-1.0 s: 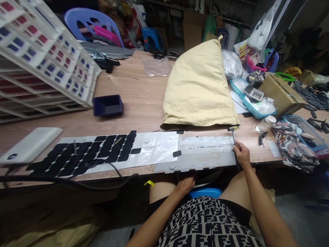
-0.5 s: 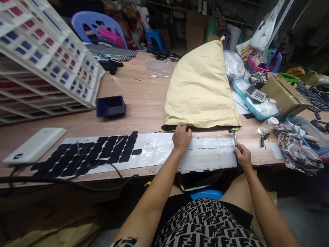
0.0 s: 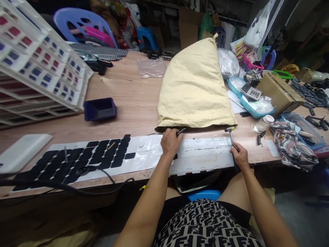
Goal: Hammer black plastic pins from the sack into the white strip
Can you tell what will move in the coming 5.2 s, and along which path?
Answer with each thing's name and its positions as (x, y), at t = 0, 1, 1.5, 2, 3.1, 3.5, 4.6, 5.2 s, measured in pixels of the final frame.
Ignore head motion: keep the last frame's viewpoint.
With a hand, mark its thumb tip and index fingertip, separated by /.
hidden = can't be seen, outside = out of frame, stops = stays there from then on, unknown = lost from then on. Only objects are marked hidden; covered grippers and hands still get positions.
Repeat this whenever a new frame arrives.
small hammer with yellow tip: (232, 143) (221, 151) (225, 144) (234, 141) (234, 141) (233, 141) (219, 150) (227, 144)
black plastic pin piece: (180, 132) (208, 141) (210, 141) (215, 182) hidden hidden hidden hidden
left hand: (183, 134)/(182, 133) (210, 142)/(210, 140) (210, 143)/(210, 140) (208, 180)/(211, 176) (181, 122)/(178, 119) (181, 127)/(178, 128) (208, 143)/(208, 140) (208, 143)/(208, 140)
right hand: (231, 146)/(231, 142) (224, 157)/(221, 150) (226, 150)/(225, 146) (233, 145)/(232, 141) (232, 144)/(232, 140) (232, 145)/(231, 141) (221, 156)/(219, 150) (226, 150)/(226, 146)

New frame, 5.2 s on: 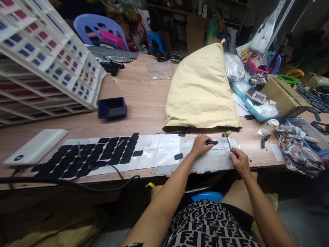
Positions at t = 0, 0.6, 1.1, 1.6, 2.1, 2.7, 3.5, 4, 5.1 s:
small hammer with yellow tip: (231, 147) (236, 147) (237, 146) (236, 146) (235, 148) (224, 153) (236, 146) stops
black plastic pin piece: (212, 143) (208, 185) hidden hidden hidden hidden hidden hidden hidden
left hand: (212, 145)/(212, 142) (206, 187)/(208, 183) (206, 177)/(208, 175) (187, 128)/(185, 129) (211, 146)/(211, 144) (210, 146)/(211, 144) (210, 152)/(212, 149) unknown
right hand: (230, 153)/(230, 148) (235, 150)/(235, 146) (235, 150)/(235, 146) (235, 151)/(234, 146) (235, 152)/(234, 147) (226, 159)/(224, 153) (235, 150)/(234, 146) stops

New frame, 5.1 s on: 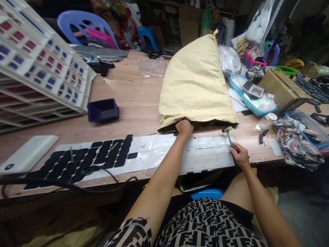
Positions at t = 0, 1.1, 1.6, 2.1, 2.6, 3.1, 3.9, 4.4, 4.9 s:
small hammer with yellow tip: (231, 142) (222, 151) (219, 150) (232, 143) (231, 143) (231, 143) (225, 148) (218, 151) (233, 142)
black plastic pin piece: hidden (207, 141) (207, 141) (215, 180) hidden hidden hidden hidden hidden
left hand: (192, 126)/(188, 126) (208, 144)/(208, 140) (208, 143)/(209, 140) (207, 181)/(211, 175) (201, 177)/(206, 173) (190, 128)/(189, 128) (208, 144)/(208, 140) (208, 143)/(208, 140) (208, 149)/(209, 146)
right hand: (230, 148)/(229, 143) (224, 158)/(221, 151) (222, 156)/(220, 150) (230, 148)/(230, 143) (230, 148)/(230, 143) (231, 148)/(230, 143) (227, 154)/(225, 147) (220, 157)/(218, 150) (232, 147)/(231, 143)

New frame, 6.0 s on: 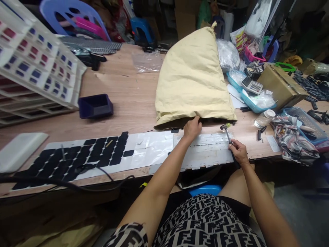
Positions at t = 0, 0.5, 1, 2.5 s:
small hammer with yellow tip: (230, 140) (230, 140) (230, 141) (218, 145)
left hand: (200, 123)/(201, 119) (205, 120)/(201, 122) (206, 119)/(202, 123) (208, 138)/(209, 135)
right hand: (229, 145)/(228, 140) (230, 145)/(228, 140) (230, 145)/(228, 141) (221, 151)/(219, 146)

